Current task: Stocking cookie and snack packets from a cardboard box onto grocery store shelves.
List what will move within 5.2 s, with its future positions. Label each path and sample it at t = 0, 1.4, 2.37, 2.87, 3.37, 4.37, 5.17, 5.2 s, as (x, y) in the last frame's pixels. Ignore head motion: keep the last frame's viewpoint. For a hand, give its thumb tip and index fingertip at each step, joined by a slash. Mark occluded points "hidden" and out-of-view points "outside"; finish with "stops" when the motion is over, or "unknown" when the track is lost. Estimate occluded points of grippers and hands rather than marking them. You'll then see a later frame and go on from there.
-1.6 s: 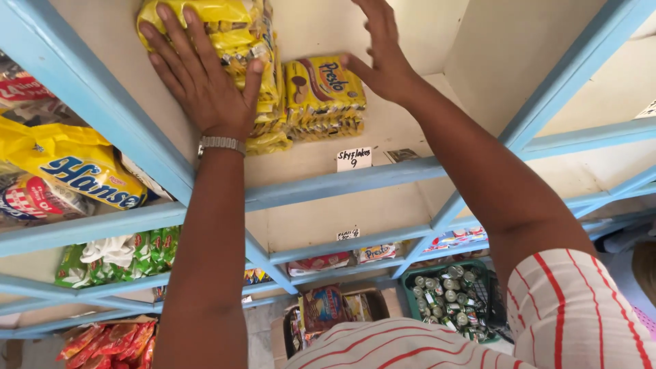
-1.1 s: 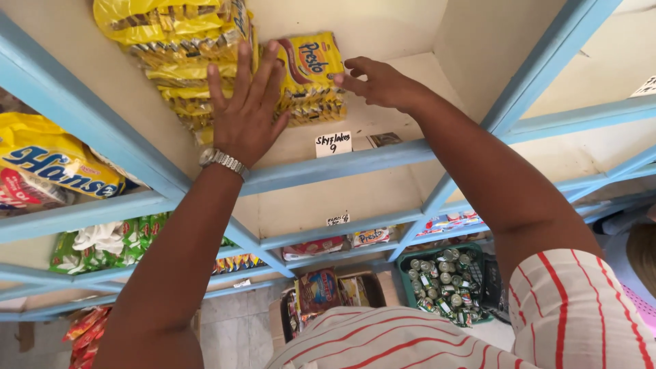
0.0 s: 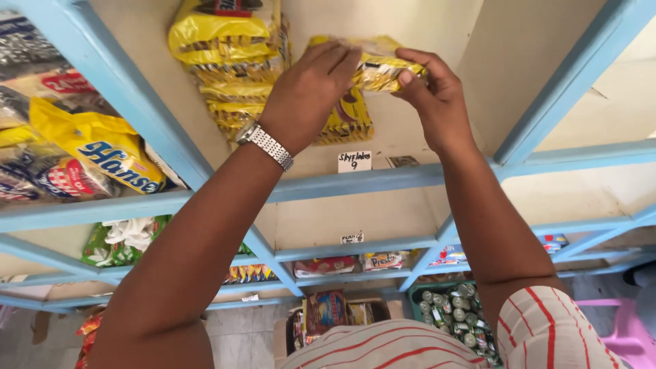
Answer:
yellow Presto cookie pack: (369, 64) (218, 6) (237, 17) (245, 27) hidden hidden hidden hidden
yellow Presto cookie pack: (346, 118) (346, 118) (346, 118) (346, 118) (346, 118) (357, 102) (364, 105) (364, 104)
left hand: (340, 84)/(352, 47) (258, 39)/outside (261, 37)/outside (265, 41)/(221, 0) unknown
right hand: (403, 72)/(398, 53) (249, 10)/outside (253, 16)/outside (258, 16)/(260, 1) unknown

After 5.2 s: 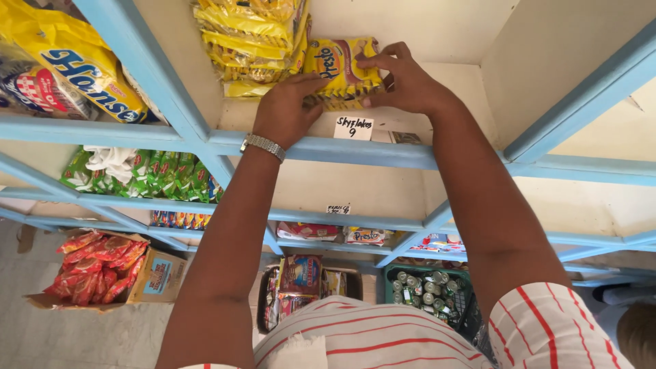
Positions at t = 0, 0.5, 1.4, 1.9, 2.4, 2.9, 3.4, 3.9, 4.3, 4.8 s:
yellow Presto cookie pack: (342, 70) (341, 70) outside outside outside hidden hidden hidden hidden hidden
left hand: (321, 106)/(326, 81) (318, 92)/(323, 74) outside (220, 0)/outside outside outside outside outside (269, 67)/(245, 13) (294, 102)/(268, 43)
right hand: (366, 105)/(359, 66) (359, 90)/(358, 66) outside outside outside outside outside outside outside outside

